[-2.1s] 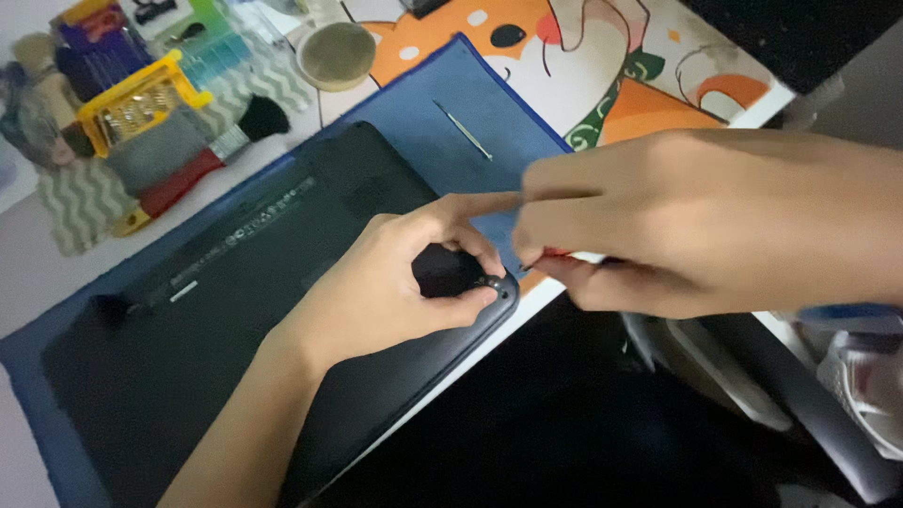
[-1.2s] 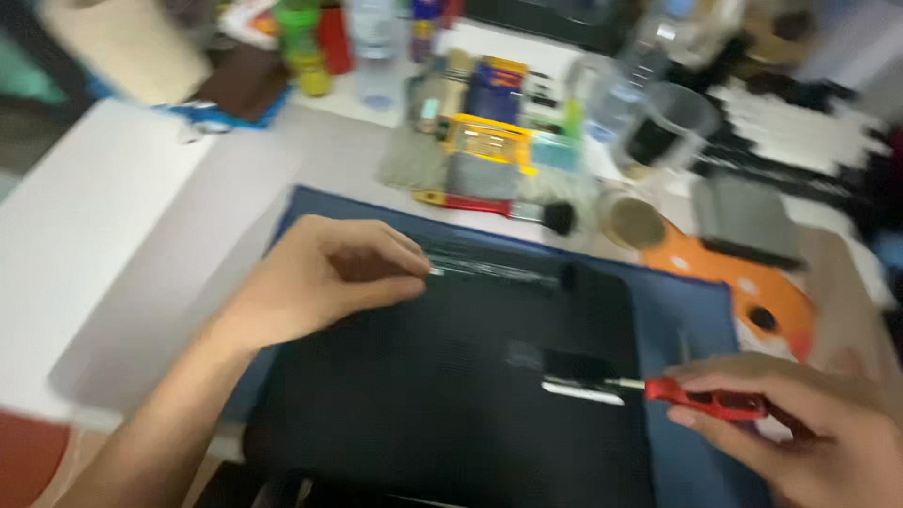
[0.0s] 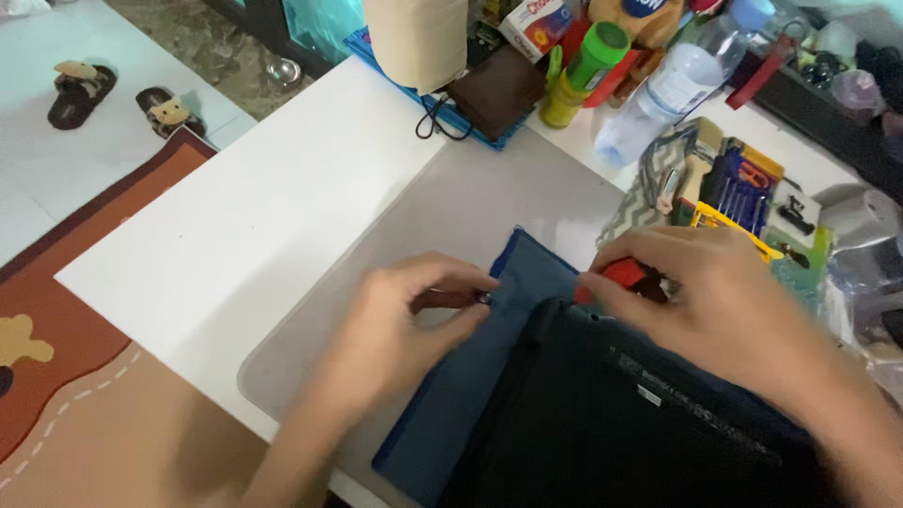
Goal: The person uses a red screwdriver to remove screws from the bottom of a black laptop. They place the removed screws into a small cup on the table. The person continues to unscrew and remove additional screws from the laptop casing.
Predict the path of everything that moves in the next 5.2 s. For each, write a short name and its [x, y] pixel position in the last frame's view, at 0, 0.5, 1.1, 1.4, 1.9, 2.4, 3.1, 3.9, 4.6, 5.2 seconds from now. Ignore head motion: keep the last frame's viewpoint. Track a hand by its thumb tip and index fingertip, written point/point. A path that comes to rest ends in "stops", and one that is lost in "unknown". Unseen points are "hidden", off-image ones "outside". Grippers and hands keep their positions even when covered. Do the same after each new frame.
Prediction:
red screwdriver: [615, 277] [606, 284] [610, 289] [604, 283] [597, 292] [605, 279] [606, 282] [611, 284] [609, 289] [621, 291]
small cluster of dark metal screws: [483, 298] [514, 287] [508, 283] [510, 283] [512, 286] [518, 290] [518, 293] [517, 302] [531, 307] [536, 295]
left hand: [484, 314]/[498, 291] [518, 296]/[520, 271] [516, 294]/[515, 273] [513, 293]/[516, 272] [517, 299]/[518, 276] [517, 300]/[523, 280] [522, 307]/[527, 284] [522, 314]/[526, 286] [535, 322]/[541, 289] [536, 306]/[544, 286]
right hand: [589, 292]/[594, 276] [589, 313]/[586, 288] [583, 307]/[612, 267] [607, 292]/[638, 262] [612, 293]/[624, 266] [628, 283]/[640, 244] [615, 284]/[618, 258] [637, 281]/[616, 243] [623, 291]/[620, 254] [598, 289]/[614, 272]

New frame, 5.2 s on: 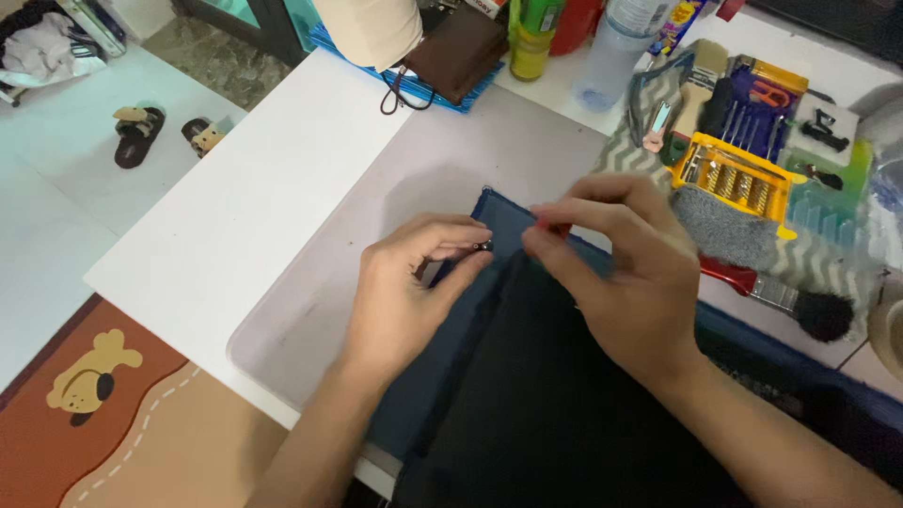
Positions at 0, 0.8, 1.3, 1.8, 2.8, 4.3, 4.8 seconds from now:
red screwdriver: [553, 227] [545, 222] [544, 217] [568, 210] [428, 471] hidden hidden
small cluster of dark metal screws: [484, 246] [498, 248] [516, 248] [526, 238] [408, 290] hidden hidden
left hand: [486, 257]/[491, 236] [498, 263]/[502, 235] [516, 260]/[521, 214] [520, 254]/[523, 199] [401, 303]/[420, 273] outside outside
right hand: [532, 228]/[541, 207] [552, 223]/[543, 175] [541, 237]/[549, 167] [565, 228]/[576, 169] [423, 490]/[418, 435] outside [443, 498]/outside

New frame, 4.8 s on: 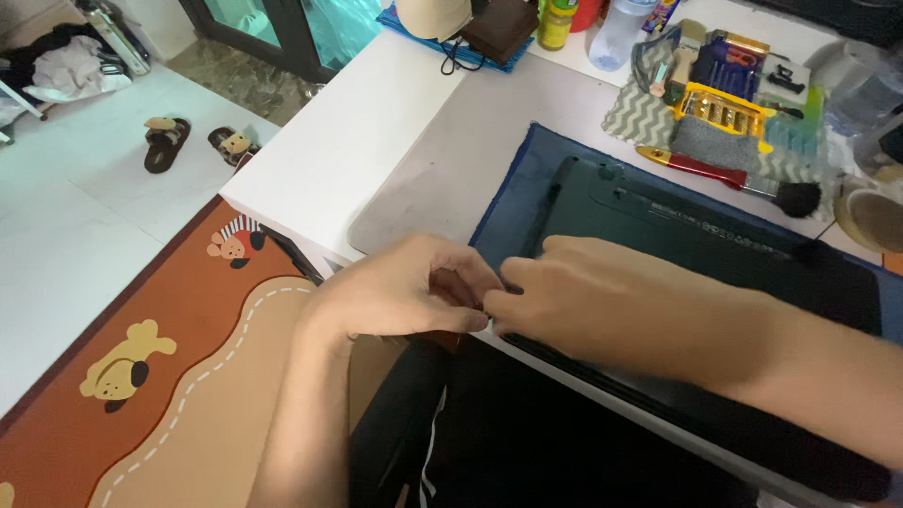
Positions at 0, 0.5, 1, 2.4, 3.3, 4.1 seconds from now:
left hand: [480, 324]/[498, 311] [479, 325]/[513, 307] [481, 326]/[508, 306] [510, 321]/[525, 298] [500, 324]/[518, 300] [499, 326]/[507, 311]
right hand: [553, 293]/[545, 336] [593, 297]/[477, 336] [586, 298]/[522, 336] [569, 306]/[603, 304] [537, 307]/[547, 331] [586, 308]/[513, 344]

